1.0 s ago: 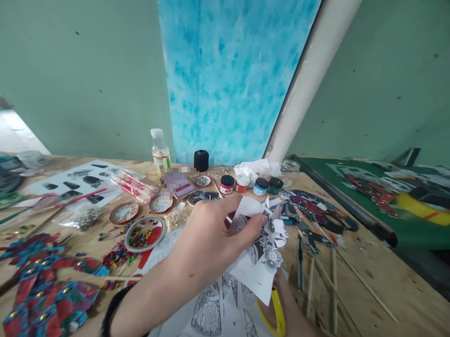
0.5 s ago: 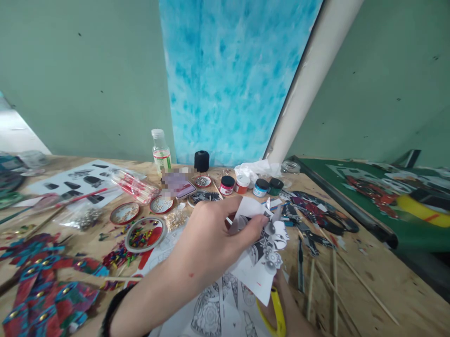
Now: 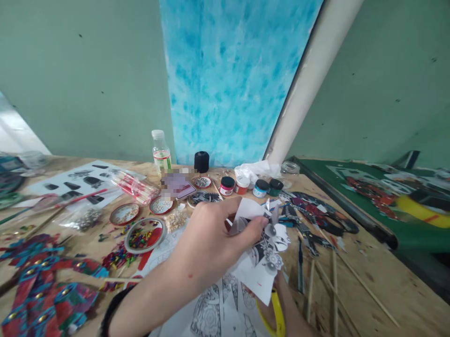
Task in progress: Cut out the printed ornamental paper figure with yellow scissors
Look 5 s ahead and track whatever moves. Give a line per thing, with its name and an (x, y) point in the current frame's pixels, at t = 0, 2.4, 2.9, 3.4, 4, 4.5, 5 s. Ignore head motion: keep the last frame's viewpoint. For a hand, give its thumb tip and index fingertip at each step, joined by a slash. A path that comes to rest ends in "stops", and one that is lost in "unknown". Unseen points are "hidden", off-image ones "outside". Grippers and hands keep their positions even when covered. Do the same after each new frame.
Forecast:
yellow and red handled scissors: (271, 286) hidden hidden (271, 299) (264, 268) (260, 265) (259, 267)
paper piece with printed ornamental figure: (262, 249) (282, 254) (268, 253) (267, 252) (250, 237) (236, 234) (232, 240)
left hand: (262, 219)/(258, 228) (260, 222)/(255, 238) (261, 219)/(256, 231) (261, 218)/(256, 228) (260, 211)/(253, 211) (247, 207)/(237, 200) (242, 213)/(236, 205)

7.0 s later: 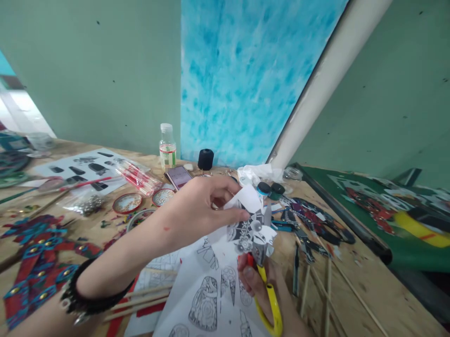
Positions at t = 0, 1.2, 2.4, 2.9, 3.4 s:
yellow and red handled scissors: (260, 264) (259, 264) (257, 266) (255, 273) (255, 274)
paper piece with printed ornamental figure: (245, 225) (236, 228) (232, 229) (227, 236) (226, 238)
left hand: (250, 215)/(245, 210) (243, 207)/(247, 198) (244, 203)/(241, 200) (239, 210)/(245, 202) (239, 211)/(243, 202)
right hand: (239, 267)/(238, 270) (236, 272)/(236, 275) (230, 273)/(236, 278) (228, 278)/(235, 280) (231, 273)/(235, 281)

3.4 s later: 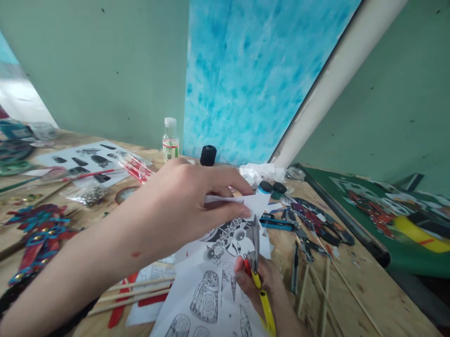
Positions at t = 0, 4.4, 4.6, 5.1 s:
yellow and red handled scissors: (255, 270) hidden (243, 235) (245, 237)
paper piece with printed ornamental figure: (231, 232) (237, 180) (241, 164) (257, 170)
left hand: (244, 207)/(249, 198) (262, 185)/(253, 199) (260, 176)/(250, 198) (257, 186)/(251, 202)

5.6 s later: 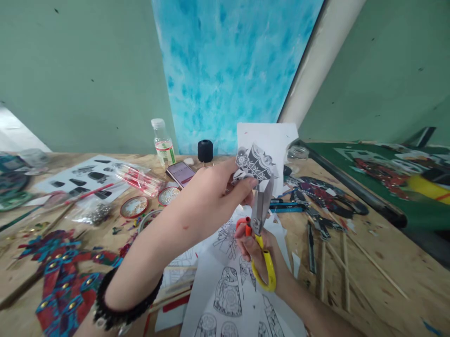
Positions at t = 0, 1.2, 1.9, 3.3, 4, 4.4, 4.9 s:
paper piece with printed ornamental figure: (260, 161) (273, 164) (272, 163) (259, 169) (257, 174) (257, 173) (254, 170)
left hand: (253, 180)/(252, 198) (260, 181)/(255, 196) (259, 183)/(253, 196) (265, 189)/(266, 209) (264, 192)/(270, 205) (264, 192)/(269, 205) (267, 166)/(249, 178)

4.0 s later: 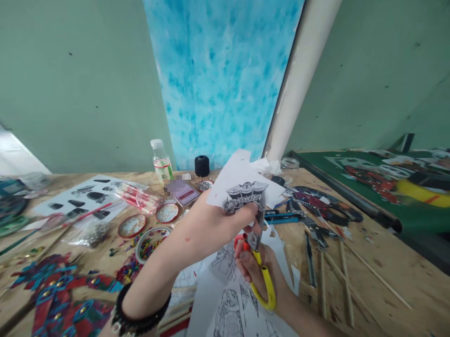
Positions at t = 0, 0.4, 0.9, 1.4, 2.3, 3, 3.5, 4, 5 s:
paper piece with printed ornamental figure: (246, 189) (245, 188) (242, 187) (244, 191) (234, 192) (237, 189) (246, 196) (245, 203) (247, 207)
left hand: (254, 206)/(260, 218) (253, 206)/(257, 218) (251, 184)/(239, 194) (246, 190)/(233, 192) (239, 191)/(225, 191) (240, 188)/(226, 186) (248, 196)/(240, 172) (250, 189)/(239, 191) (247, 195)/(243, 199)

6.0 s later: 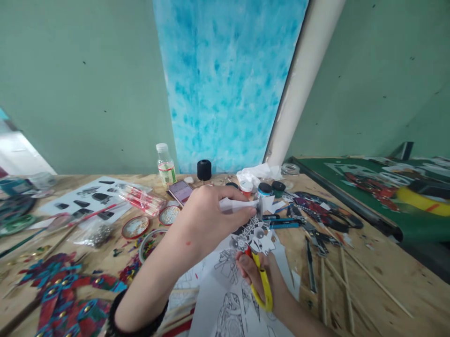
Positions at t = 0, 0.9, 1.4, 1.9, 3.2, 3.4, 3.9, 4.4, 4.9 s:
yellow and red handled scissors: (255, 253) (260, 257) (272, 230) hidden (273, 224) (264, 238) (270, 235) (275, 235) (280, 235)
paper piece with printed ornamental figure: (250, 220) (248, 229) (247, 201) (245, 250) (234, 233) (237, 239) (234, 232) (227, 231) (241, 244)
left hand: (254, 209)/(249, 212) (254, 217)/(249, 223) (251, 192)/(244, 196) (251, 257)/(236, 252) (237, 236)/(237, 234) (246, 247)/(245, 245) (238, 237)/(230, 248) (232, 234)/(227, 233) (251, 252)/(245, 257)
right hand: (240, 252)/(237, 269) (238, 252)/(242, 264) (255, 230)/(246, 243) unknown

